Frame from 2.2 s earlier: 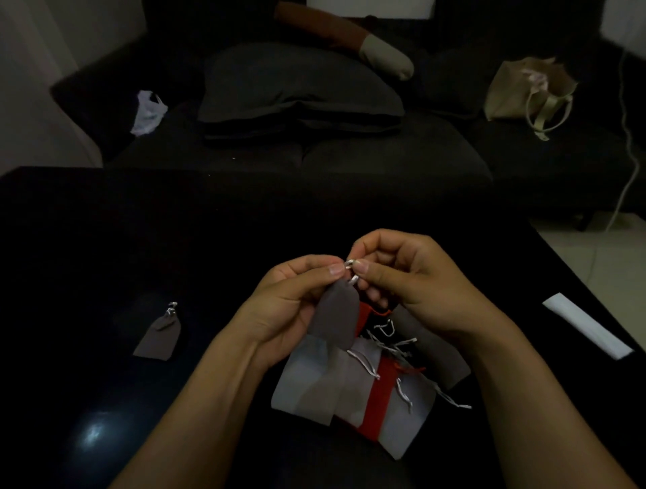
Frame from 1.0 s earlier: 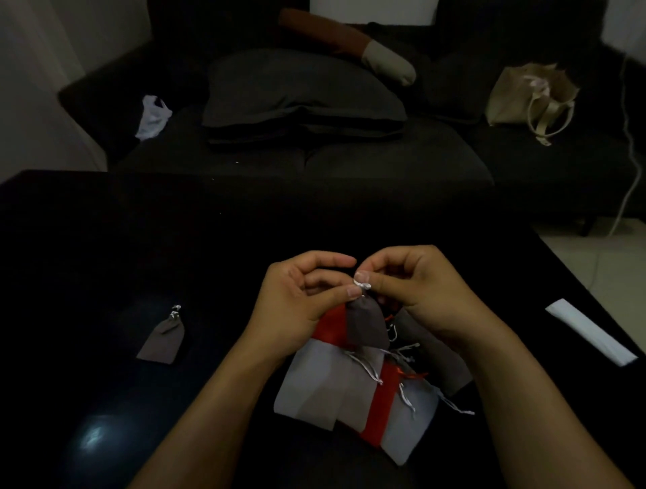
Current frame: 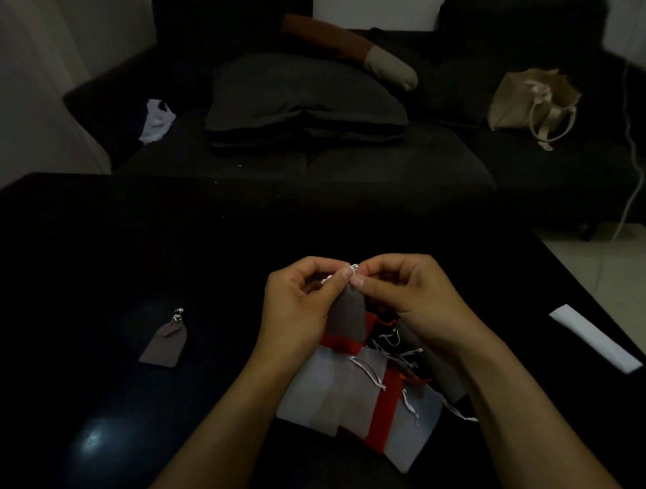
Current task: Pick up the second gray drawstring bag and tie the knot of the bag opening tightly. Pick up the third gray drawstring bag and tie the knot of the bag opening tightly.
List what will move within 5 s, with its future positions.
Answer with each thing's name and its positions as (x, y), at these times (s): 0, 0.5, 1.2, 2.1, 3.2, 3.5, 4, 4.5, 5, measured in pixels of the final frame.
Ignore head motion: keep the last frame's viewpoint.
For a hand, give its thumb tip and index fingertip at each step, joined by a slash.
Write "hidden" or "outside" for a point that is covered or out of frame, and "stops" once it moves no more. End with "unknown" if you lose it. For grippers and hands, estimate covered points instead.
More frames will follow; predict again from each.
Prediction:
small dark gray drawstring bag: (347, 315) (357, 314) (362, 333) (352, 302) (261, 297) (194, 341) (203, 342) stops
small dark gray drawstring bag: (448, 379) (448, 379) (448, 379) (448, 379) (448, 379) (448, 379) (460, 376) (438, 316) (347, 299)
left hand: (347, 273)/(351, 268) (347, 281)/(354, 271) (356, 304)/(362, 296) (340, 276)/(345, 277) (272, 298)/(265, 279) (283, 301)/(257, 264) (357, 397)/(340, 311) (376, 280)/(339, 250) (339, 269)/(339, 251)
right hand: (352, 278)/(348, 280) (356, 277)/(349, 285) (352, 287)/(361, 304) (359, 267)/(360, 288) (363, 279)/(371, 302) (416, 341)/(421, 315) (416, 353)/(437, 328) (404, 277)/(405, 269) (376, 272)/(369, 271)

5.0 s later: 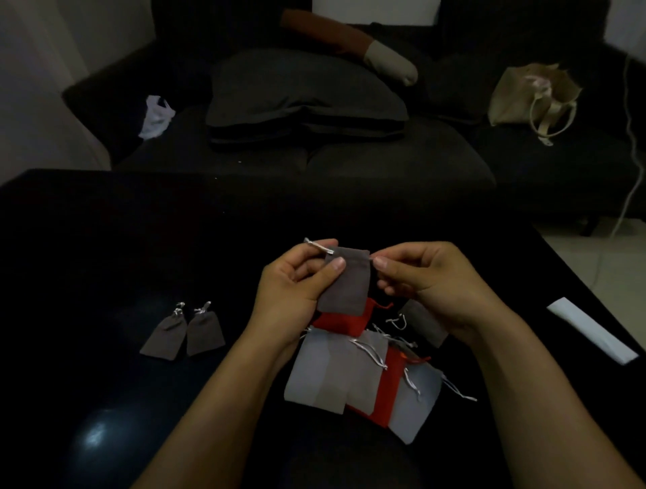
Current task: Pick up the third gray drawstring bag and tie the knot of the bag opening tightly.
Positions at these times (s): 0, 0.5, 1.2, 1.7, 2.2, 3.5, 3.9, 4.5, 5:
small dark gray drawstring bag: (345, 282) (338, 276) (349, 292) (356, 286) (349, 284) (357, 313) (367, 321) (360, 302) hidden
left hand: (338, 261)/(339, 244) (307, 246)/(326, 240) (313, 229)/(333, 248) (323, 237)/(358, 243) (332, 260)/(350, 248) (346, 254)/(364, 267) (353, 263)/(364, 286) (350, 262)/(360, 280) (354, 279)/(351, 264)
right hand: (375, 264)/(368, 264) (378, 230)/(381, 245) (378, 222)/(384, 248) (375, 230)/(373, 232) (376, 239)/(368, 229) (358, 248)/(352, 246) (353, 263)/(341, 258) (358, 264)/(362, 254) (351, 298)/(344, 276)

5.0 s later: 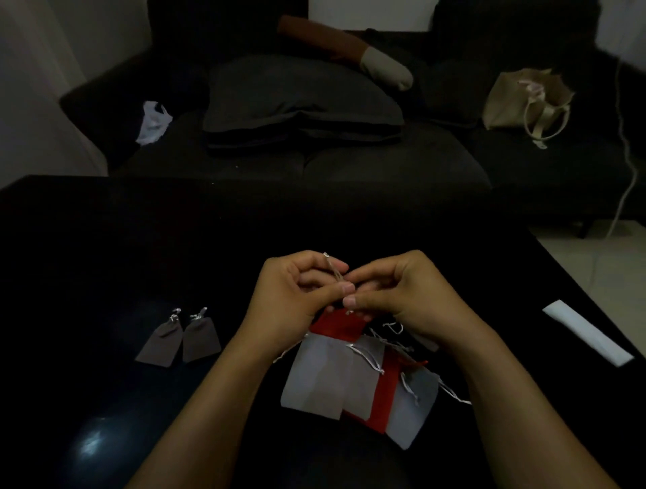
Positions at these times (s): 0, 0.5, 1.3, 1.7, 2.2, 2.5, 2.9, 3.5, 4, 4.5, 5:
small dark gray drawstring bag: hidden hidden (342, 332) (353, 327) (348, 316) (354, 321) (367, 293) (363, 295) (350, 298) (330, 299) (332, 314)
left hand: (349, 284)/(347, 269) (352, 286)/(355, 275) (348, 285)/(346, 271) (347, 289)/(344, 268) (339, 273)/(341, 261) (344, 273)/(344, 256) (330, 273)/(341, 263) (334, 262)/(348, 282) (340, 266)/(346, 287) (326, 253)/(339, 275) (337, 264)/(348, 274)
right hand: (347, 303)/(340, 281) (346, 302)/(347, 284) (354, 302)/(351, 298) (357, 291)/(352, 291) (353, 279)/(347, 273) (351, 283)/(344, 279) (378, 252)/(374, 267) (384, 229)/(390, 250) (368, 237)/(378, 260) (345, 274)/(339, 274) (350, 286)/(352, 287)

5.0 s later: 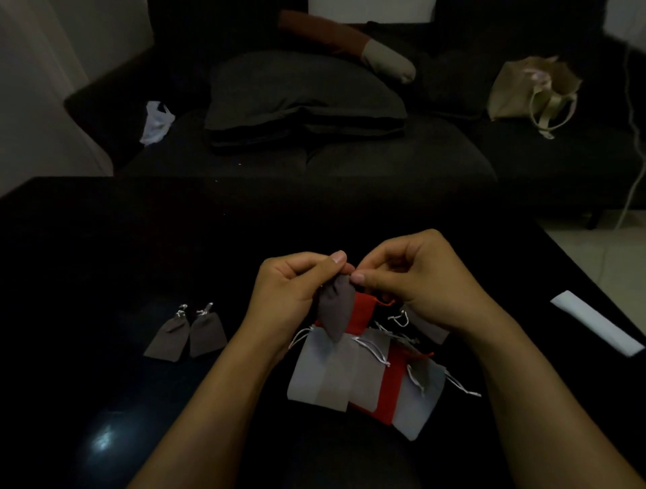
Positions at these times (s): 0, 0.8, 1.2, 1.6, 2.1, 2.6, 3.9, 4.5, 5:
small dark gray drawstring bag: (336, 307) (334, 315) (328, 313) (335, 311) (349, 327) (352, 306) (360, 307) (367, 311) (341, 277)
left hand: (341, 256)/(352, 266) (353, 274)/(366, 284) (347, 271)/(358, 273) (342, 270)/(338, 252) (356, 286)/(357, 261) (348, 264)/(355, 252) (346, 269)/(353, 256) (354, 278)/(359, 265) (320, 247)/(339, 254)
right hand: (354, 278)/(356, 279) (354, 283)/(359, 284) (358, 273)/(361, 278) (370, 282)/(366, 277) (356, 273)/(354, 266) (362, 265)/(357, 263) (358, 275)/(346, 275) (357, 274)/(359, 282) (361, 251)/(358, 259)

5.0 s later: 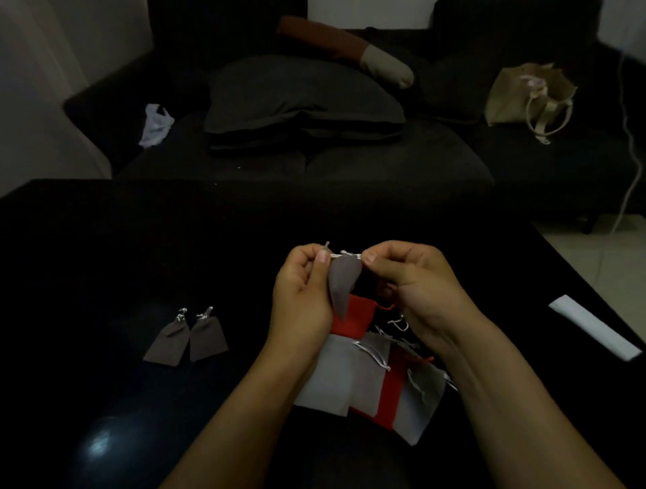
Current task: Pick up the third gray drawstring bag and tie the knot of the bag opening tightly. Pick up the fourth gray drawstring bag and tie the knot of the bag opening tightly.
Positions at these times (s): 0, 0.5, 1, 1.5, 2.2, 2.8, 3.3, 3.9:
small dark gray drawstring bag: (343, 282) (320, 313) (281, 315) (241, 317) stops
small dark gray drawstring bag: hidden hidden (418, 317) (368, 275) (326, 271) (316, 275) (335, 314) (352, 336)
left hand: (322, 251)/(340, 259) (328, 269)/(329, 272) (277, 308)/(246, 276) (368, 277)/(366, 262) (271, 242)/(296, 235) (269, 230)/(301, 254) (338, 246)/(349, 261) (361, 274)/(372, 284)
right hand: (362, 256)/(359, 264) (339, 271)/(331, 279) (415, 320)/(425, 295) (365, 281)/(360, 261) (377, 248)/(378, 230) (365, 241)/(354, 237) (349, 248)/(347, 236) (349, 261)/(346, 260)

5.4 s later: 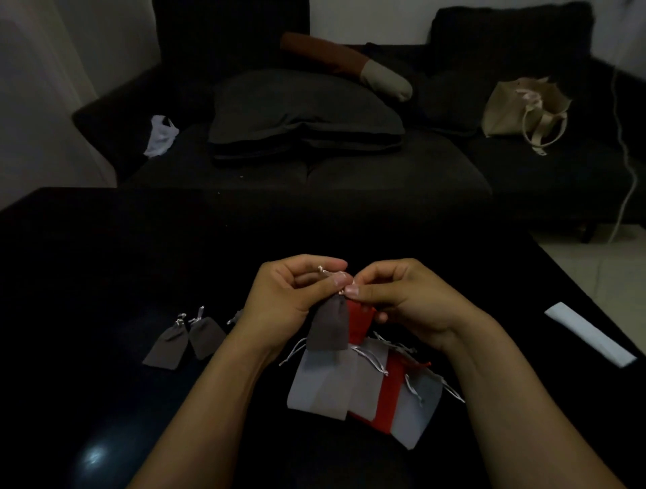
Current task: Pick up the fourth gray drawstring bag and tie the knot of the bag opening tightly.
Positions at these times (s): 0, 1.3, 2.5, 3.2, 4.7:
small dark gray drawstring bag: (328, 325) (358, 288) (341, 302) (337, 297) (330, 330)
left hand: (345, 279)/(345, 264) (314, 259)/(323, 282) (329, 258)/(328, 259) (343, 272)/(349, 283) (343, 288)/(356, 289)
right hand: (344, 297)/(346, 294) (378, 246)/(376, 279) (343, 284)/(346, 288) (347, 277)/(354, 291) (349, 289)/(356, 287)

